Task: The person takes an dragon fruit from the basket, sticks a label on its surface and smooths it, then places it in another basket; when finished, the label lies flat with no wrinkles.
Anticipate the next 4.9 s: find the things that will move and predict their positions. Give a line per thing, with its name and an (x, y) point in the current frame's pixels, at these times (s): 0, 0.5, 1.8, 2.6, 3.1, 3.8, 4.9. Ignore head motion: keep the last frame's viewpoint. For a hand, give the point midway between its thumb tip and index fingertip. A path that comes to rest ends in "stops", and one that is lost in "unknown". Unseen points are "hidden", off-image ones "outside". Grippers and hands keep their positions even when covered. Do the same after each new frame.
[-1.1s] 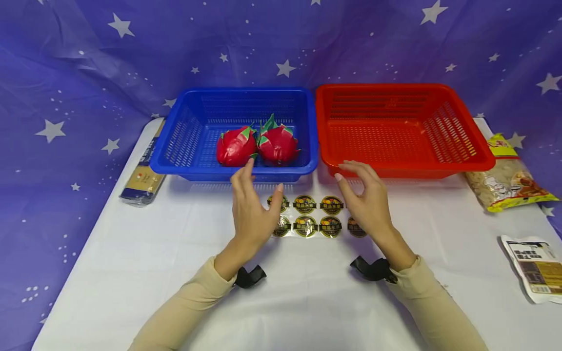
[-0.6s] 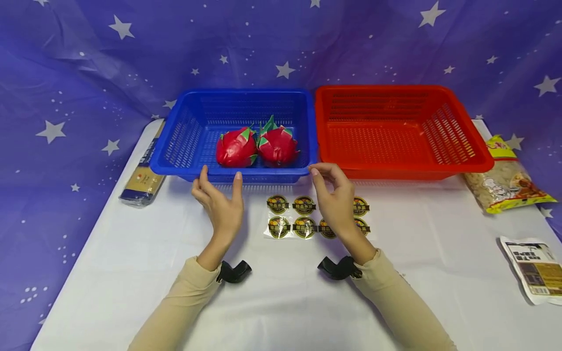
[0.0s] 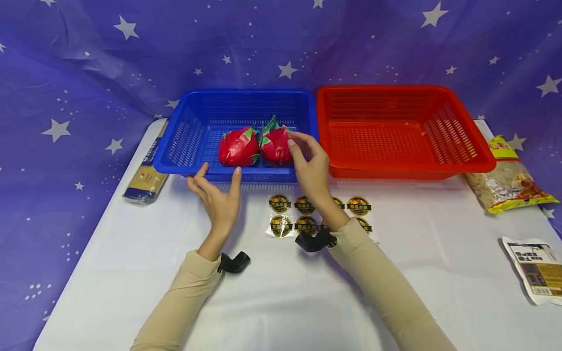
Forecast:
red dragon fruit: (277, 146) (277, 146) (268, 149) (266, 149) (264, 149) (260, 139) (298, 246)
right hand: (289, 137) (284, 113) (276, 135) (272, 137) (263, 136) (267, 125) (304, 232)

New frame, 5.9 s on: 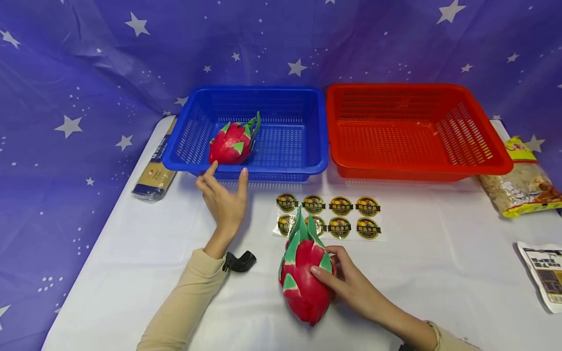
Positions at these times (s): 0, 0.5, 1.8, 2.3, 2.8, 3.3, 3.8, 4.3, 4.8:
round black and gold label: (287, 203) (287, 203) (287, 203) (287, 203) (287, 203) (287, 203) (296, 205) (299, 203) (314, 197)
left hand: (227, 166) (227, 166) (273, 200) (275, 205) (281, 207) (283, 208) (284, 209) (284, 211) (281, 203)
right hand: (314, 263) (314, 265) (325, 203) (300, 188) (300, 189) (298, 197) (298, 201) (300, 197) (314, 190)

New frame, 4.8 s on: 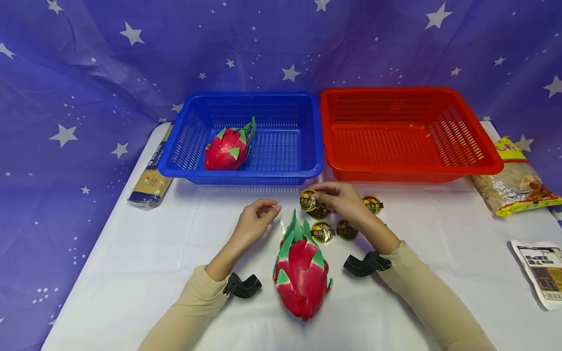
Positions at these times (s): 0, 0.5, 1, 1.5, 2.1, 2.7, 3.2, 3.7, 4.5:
red dragon fruit: (301, 276) (301, 276) (302, 276) (304, 284) (304, 255) (305, 247) stops
round black and gold label: (309, 200) (319, 211) (324, 253) (323, 258) (325, 259) (322, 264) stops
left hand: (278, 207) (285, 223) (290, 245) (294, 256) (298, 243) (298, 233) (298, 233) (296, 234) (291, 234)
right hand: (310, 193) (323, 211) (324, 240) (325, 246) (326, 246) (320, 254) (319, 255) (323, 249) (328, 242)

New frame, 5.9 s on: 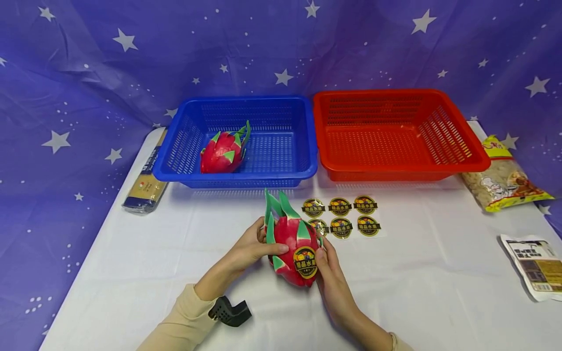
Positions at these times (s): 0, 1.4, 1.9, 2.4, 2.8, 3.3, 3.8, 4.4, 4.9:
red dragon fruit: (294, 250) (298, 252) (299, 253) (300, 257) (303, 263) (318, 265) (363, 214) (378, 130) (355, 132)
round black and gold label: (306, 262) (311, 266) (313, 270) (313, 275) (314, 288) (330, 291) (371, 239) (386, 140) (355, 135)
left hand: (282, 232) (287, 238) (288, 240) (290, 244) (293, 249) (306, 243) (308, 203) (334, 175) (337, 164)
right hand: (316, 242) (306, 253) (305, 254) (320, 240) (315, 249) (327, 252) (378, 205) (392, 115) (359, 119)

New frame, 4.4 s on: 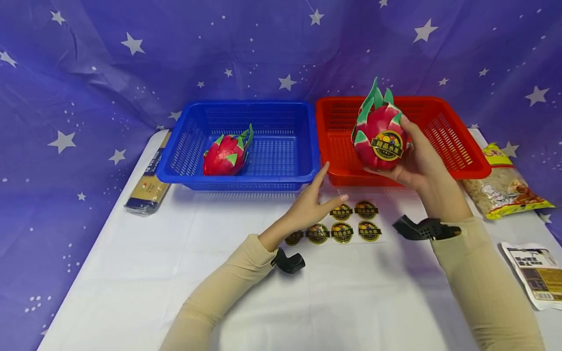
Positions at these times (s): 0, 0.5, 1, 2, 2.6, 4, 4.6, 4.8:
red dragon fruit: (380, 136) (357, 137) (352, 147) (349, 153) stops
round black and gold label: (387, 145) (357, 140) (352, 148) (342, 156) (337, 160) stops
left hand: (336, 179) (339, 168) (339, 165) (338, 165) (337, 170) (188, 176) stops
right hand: (393, 120) (361, 124) (353, 135) (348, 145) (360, 133) (243, 132) (237, 124) (234, 127)

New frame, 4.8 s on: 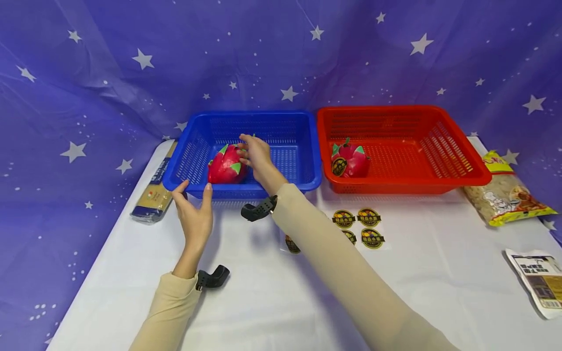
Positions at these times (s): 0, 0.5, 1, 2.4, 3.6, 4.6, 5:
red dragon fruit: (227, 165) (227, 166) (227, 166) (229, 165) (232, 144) (311, 261) (319, 289)
right hand: (238, 135) (240, 146) (233, 158) (229, 162) (242, 138) (325, 247) (331, 272)

